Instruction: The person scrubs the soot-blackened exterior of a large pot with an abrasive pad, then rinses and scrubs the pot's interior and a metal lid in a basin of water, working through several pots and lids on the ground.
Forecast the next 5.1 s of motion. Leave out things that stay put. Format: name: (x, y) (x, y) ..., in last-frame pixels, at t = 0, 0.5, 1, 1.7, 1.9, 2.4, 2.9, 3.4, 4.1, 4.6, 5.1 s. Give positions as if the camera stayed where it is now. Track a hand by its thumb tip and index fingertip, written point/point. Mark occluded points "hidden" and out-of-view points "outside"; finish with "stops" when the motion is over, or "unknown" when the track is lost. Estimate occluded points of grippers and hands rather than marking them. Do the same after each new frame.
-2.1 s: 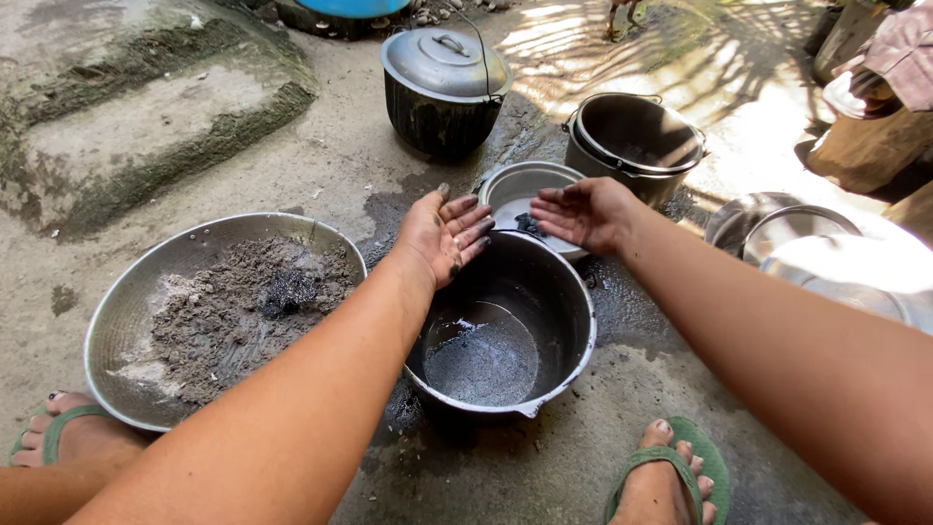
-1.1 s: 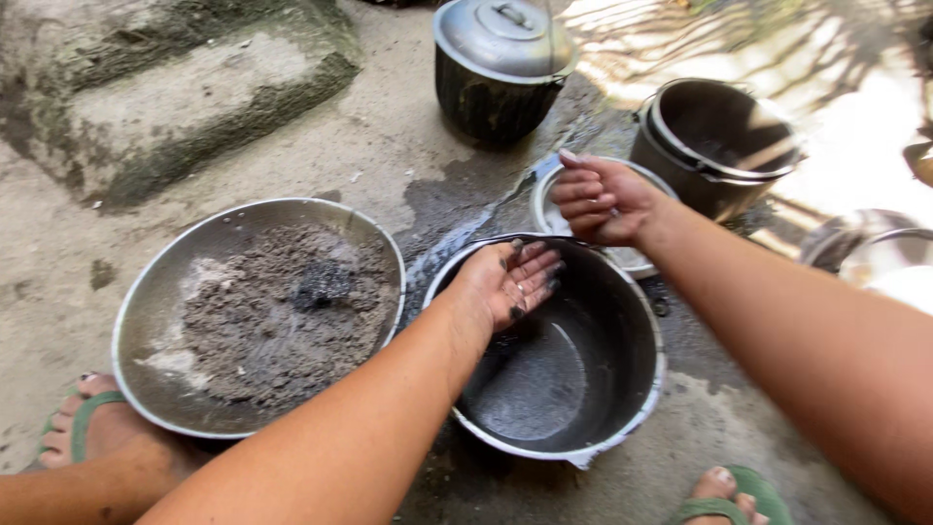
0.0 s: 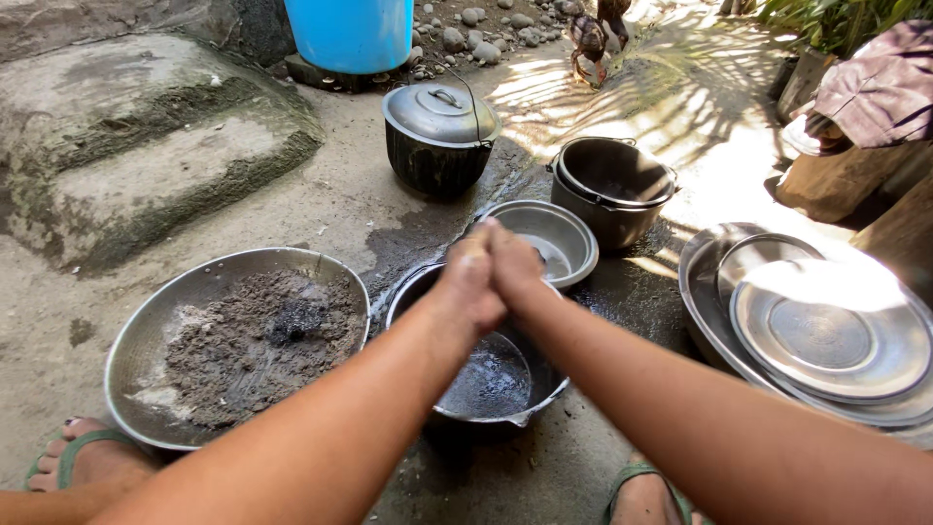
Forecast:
small metal wash basin: (542, 242) (542, 242) (542, 242) (571, 223) (596, 226) (678, 209) stops
left hand: (490, 225)/(510, 233) (493, 257)/(504, 271) (570, 235)/(569, 239) (596, 286)/(581, 277) (611, 293)/(590, 289) (620, 207)/(643, 220) (586, 186)/(599, 205) (590, 180)/(604, 221) (686, 220)/(662, 230) (696, 230)/(622, 216) (597, 189)/(590, 208)
right hand: (491, 217)/(484, 237) (494, 252)/(477, 252) (725, 262)/(711, 271) (745, 333)/(731, 334) (733, 328)/(718, 328) (665, 133)/(669, 165) (609, 194)/(586, 206) (728, 283)/(716, 282) (651, 172)/(640, 179) (639, 197)/(619, 204) (619, 194)/(592, 192)

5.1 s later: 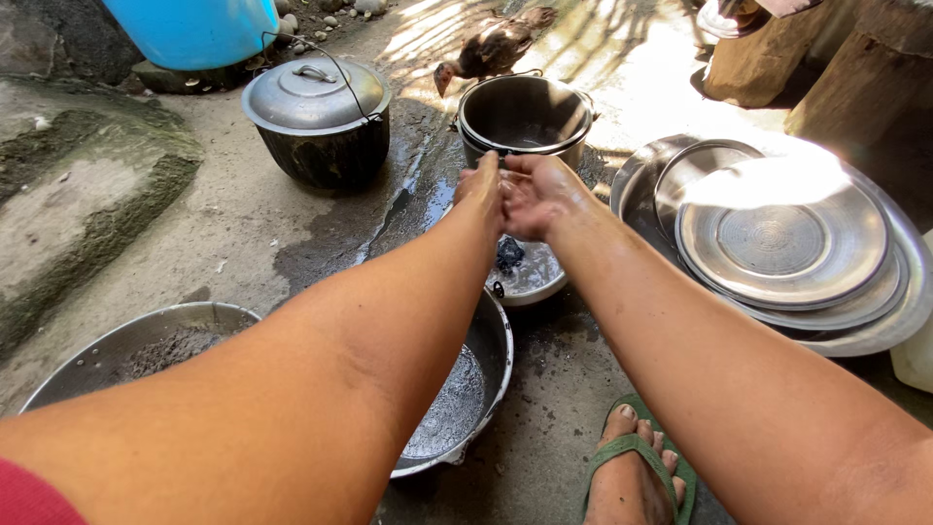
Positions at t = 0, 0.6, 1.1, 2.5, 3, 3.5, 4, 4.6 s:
open black pot with pouring spout: (449, 386) (449, 386) (449, 386) (449, 386) (449, 386) (429, 362) (419, 371) (410, 375)
small metal wash basin: (519, 260) (519, 260) (519, 260) (440, 227) (422, 233) stops
dark scrubbing pad: (509, 254) (509, 254) (509, 254) (433, 228) (410, 231) (365, 275) hidden hidden
left hand: (492, 157)/(495, 178) (472, 197)/(490, 208) (501, 183)/(529, 183) (389, 231)/(388, 224) (358, 212)/(360, 210) (365, 260)/(356, 247) (385, 279)/(391, 268) (298, 336)/(298, 322)
right hand: (513, 162)/(482, 166) (676, 247)/(659, 246) (545, 82)/(568, 116) (429, 205)/(447, 223) (420, 223)/(404, 211) (452, 294)/(444, 266) (457, 303)/(447, 276) (450, 308)/(441, 278)

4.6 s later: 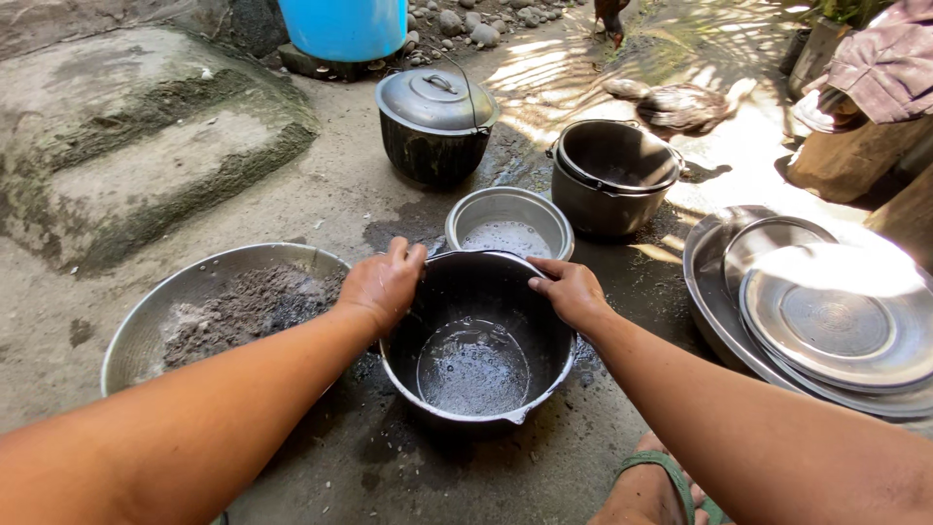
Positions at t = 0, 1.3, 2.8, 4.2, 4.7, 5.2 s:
left hand: (414, 271)/(414, 262) (585, 363)/(570, 328) (458, 372)/(454, 360) (555, 306)/(546, 305) (547, 352)/(544, 372) (468, 396)/(449, 398)
right hand: (534, 283)/(530, 259) (534, 281)/(521, 260) (537, 282)/(522, 260) (543, 239)/(525, 248) (521, 260)/(519, 255) (534, 285)/(517, 252)

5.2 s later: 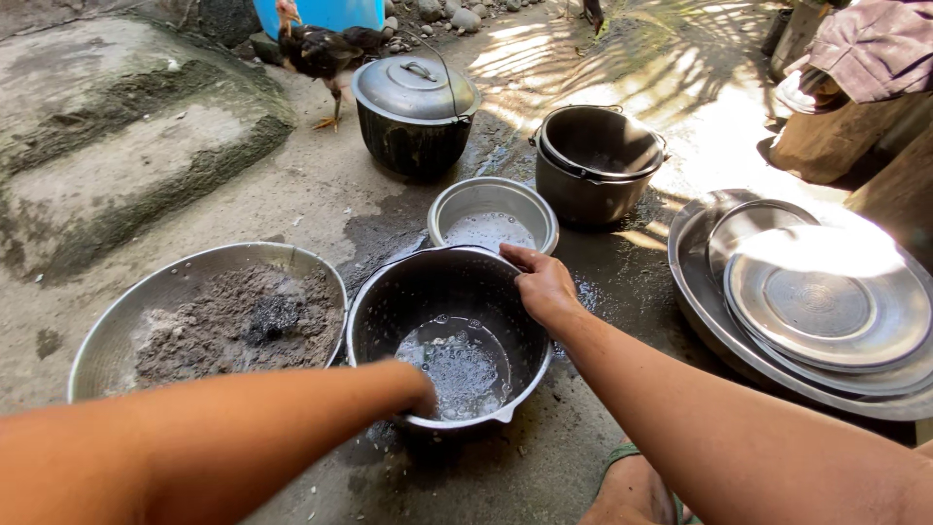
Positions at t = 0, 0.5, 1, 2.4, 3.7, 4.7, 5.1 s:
open black pot with pouring spout: (449, 338) (459, 339) (458, 346) (477, 307) (285, 160) (282, 178) (282, 178)
dark scrubbing pad: hidden hidden (492, 226) hidden hidden hidden (506, 247)
left hand: (456, 398)/(438, 399) (430, 419)/(401, 407) (472, 196)/(484, 215) (377, 297)/(372, 296) (249, 181)/(261, 186) (321, 201)/(344, 214) (353, 182)/(374, 191)
right hand: (522, 282)/(505, 248) (525, 284)/(506, 251) (520, 285)/(507, 258) (521, 246)/(515, 218) (408, 171)/(406, 187) (451, 182)/(425, 198) (448, 169)/(447, 172)

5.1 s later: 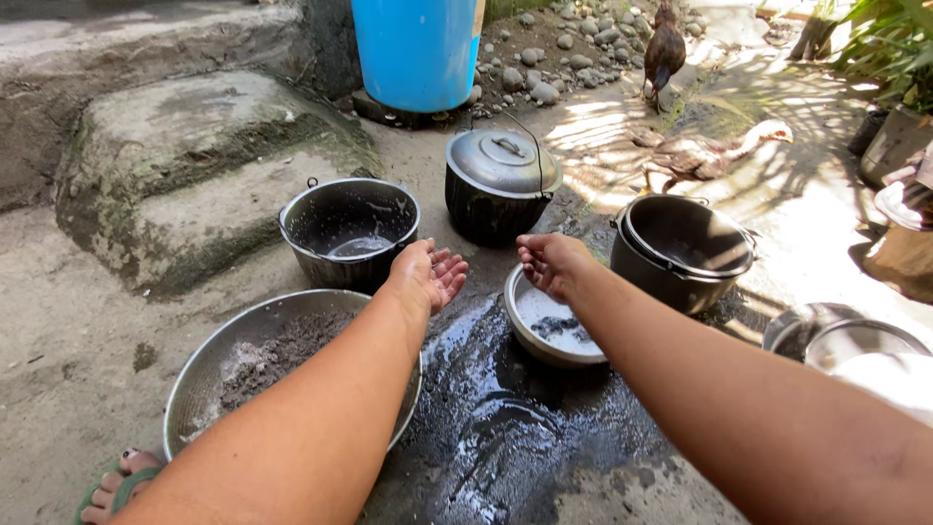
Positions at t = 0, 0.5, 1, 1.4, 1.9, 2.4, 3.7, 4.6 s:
soot-blackened pot with wire handle: (496, 210) (496, 210) (509, 205) (509, 202) (526, 214) (520, 196) outside outside
domed metal pot lid: (503, 160) (503, 160) (503, 160) (503, 160) (503, 160) (503, 160) (527, 405) (532, 427)
left hand: (430, 241)/(448, 250) (465, 182)/(477, 194) (469, 180)/(479, 192) (472, 188)/(483, 199) (465, 192)/(476, 202) (449, 148)/(461, 159) (528, 374)/(523, 359) (532, 397)/(532, 383)
right hand: (523, 238)/(522, 240) (542, 186)/(545, 191) (540, 163)/(560, 162) (534, 160)/(531, 156) (541, 145)/(537, 132) (550, 96)/(544, 82) (619, 341)/(601, 374) (622, 355)/(613, 341)

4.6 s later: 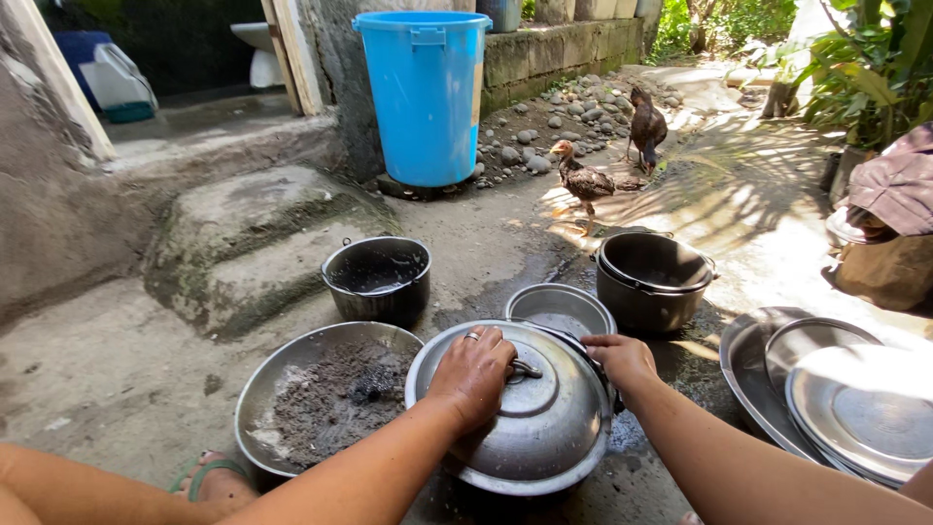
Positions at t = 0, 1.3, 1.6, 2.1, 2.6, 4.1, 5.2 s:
dark scrubbing pad: hidden hidden hidden hidden hidden (521, 329) (592, 357)
soot-blackened pot with wire handle: (510, 496) (508, 399) stops
domed metal pot lid: (510, 401) (577, 276) (538, 340) (511, 368) (525, 378) (511, 387) (514, 370)
left hand: (506, 373)/(507, 363) (429, 299)/(430, 306) (480, 270)/(489, 285) (468, 297)/(473, 304) (479, 296)/(483, 301) (503, 310)/(507, 291) (594, 365)/(580, 343)
right hand: (591, 351)/(584, 342) (659, 228)/(632, 239) (612, 280)/(594, 299) (583, 295)/(579, 299) (560, 341)/(560, 330) (515, 294)/(515, 297) (556, 283)/(533, 315)

